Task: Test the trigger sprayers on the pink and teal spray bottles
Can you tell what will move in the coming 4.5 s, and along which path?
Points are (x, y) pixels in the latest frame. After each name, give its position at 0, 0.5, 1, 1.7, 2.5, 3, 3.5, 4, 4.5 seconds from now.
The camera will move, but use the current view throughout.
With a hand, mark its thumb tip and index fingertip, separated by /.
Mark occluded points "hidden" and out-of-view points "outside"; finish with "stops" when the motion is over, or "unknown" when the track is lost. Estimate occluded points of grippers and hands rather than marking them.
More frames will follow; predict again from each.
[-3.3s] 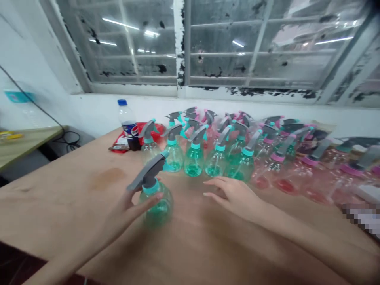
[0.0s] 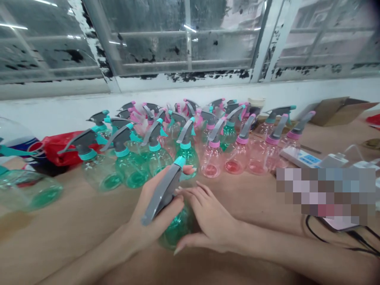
teal spray bottle with grey trigger head: (173, 215) (158, 197) (154, 195) (153, 195) (152, 196) (151, 198) stops
left hand: (183, 195)/(191, 169) (167, 189)/(181, 170) (165, 187)/(177, 171) (165, 192)/(179, 172) (163, 190)/(177, 176) (167, 190)/(180, 172) (168, 188)/(179, 174) (167, 185)/(172, 182) (168, 184)/(179, 172)
right hand: (174, 264)/(174, 197) (199, 223)/(194, 195) (200, 221)/(195, 196) (202, 219)/(197, 196) stops

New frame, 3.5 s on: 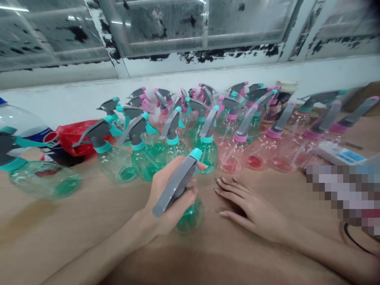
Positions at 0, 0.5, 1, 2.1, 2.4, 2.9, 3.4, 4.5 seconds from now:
left hand: (195, 187)/(206, 172) (193, 183)/(199, 180) (194, 182)/(205, 169) (192, 186)/(197, 180) (191, 184)/(199, 167) (192, 181)/(200, 166) (190, 186)/(201, 172) (198, 190)/(186, 159)
right hand: (224, 215)/(214, 191) (223, 214)/(214, 192) (224, 215)/(214, 191) (223, 216)/(215, 192) (223, 217)/(215, 192) (223, 216)/(215, 191) (223, 216)/(214, 191) (251, 235)/(238, 208)

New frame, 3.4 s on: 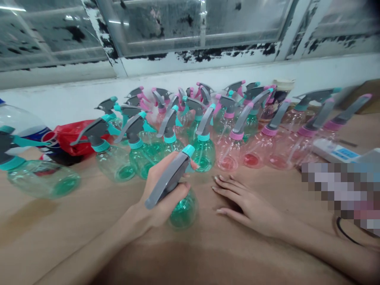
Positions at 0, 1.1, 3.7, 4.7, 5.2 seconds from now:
teal spray bottle with grey trigger head: (180, 201) (180, 199) (79, 164) stops
teal spray bottle with grey trigger head: (113, 158) (113, 158) (97, 169) (116, 234) (258, 230)
left hand: (186, 183)/(197, 169) (194, 186)/(183, 157) (106, 177)/(113, 163) (122, 227)/(137, 207) (247, 228)/(265, 209)
right hand: (220, 212)/(211, 189) (247, 230)/(234, 204) (228, 225)/(226, 213) (295, 254)/(281, 236) (272, 278)/(256, 190)

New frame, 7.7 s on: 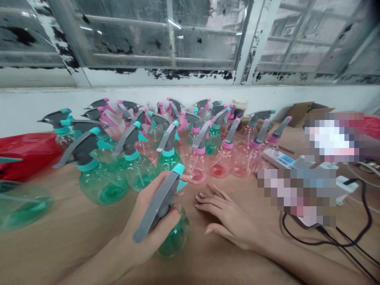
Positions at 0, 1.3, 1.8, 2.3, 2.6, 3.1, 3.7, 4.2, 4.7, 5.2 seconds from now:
right hand: (203, 236)/(195, 209) (203, 224)/(199, 202) (206, 224)/(200, 202) (207, 224)/(200, 203) unknown

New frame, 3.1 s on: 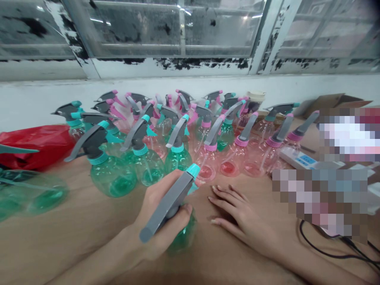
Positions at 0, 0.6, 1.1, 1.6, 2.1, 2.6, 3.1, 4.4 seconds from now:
teal spray bottle with grey trigger head: (178, 222) (178, 221) (177, 221) (176, 223) (177, 222) (177, 223) (176, 224) (104, 247)
left hand: (187, 204)/(195, 196) (188, 202)/(200, 187) (187, 202)/(196, 191) (185, 204)/(194, 198) (187, 204)/(191, 195) (187, 206)/(194, 195) (186, 202)/(187, 200) (112, 242)/(112, 223)
right hand: (215, 222)/(209, 200) (216, 221)/(209, 199) (216, 222)/(209, 200) (215, 220)/(209, 200) (216, 220)/(209, 200) (215, 219)/(208, 200) (214, 218)/(208, 201) (195, 222)/(191, 216)

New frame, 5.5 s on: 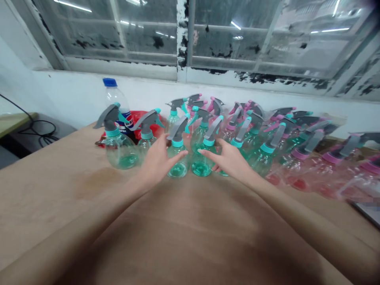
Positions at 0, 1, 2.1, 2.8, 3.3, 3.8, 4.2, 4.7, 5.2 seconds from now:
teal spray bottle with grey trigger head: (177, 155) (178, 149) (186, 144) stops
teal spray bottle with grey trigger head: (203, 155) (205, 169) (290, 210) (285, 210) (283, 196) (279, 194) (282, 192) stops
left hand: (188, 152)/(176, 139) (183, 150)/(171, 134) (336, 200)/(322, 172) (318, 191)/(328, 177) (297, 179)/(310, 170) (298, 180)/(302, 174) (301, 176)/(303, 175) (309, 177)/(306, 175) (305, 179)/(306, 176)
right hand: (201, 150)/(206, 144) (202, 169)/(211, 157) (294, 228)/(281, 198) (288, 248)/(278, 193) (284, 232)/(269, 199) (286, 225)/(271, 200) stops

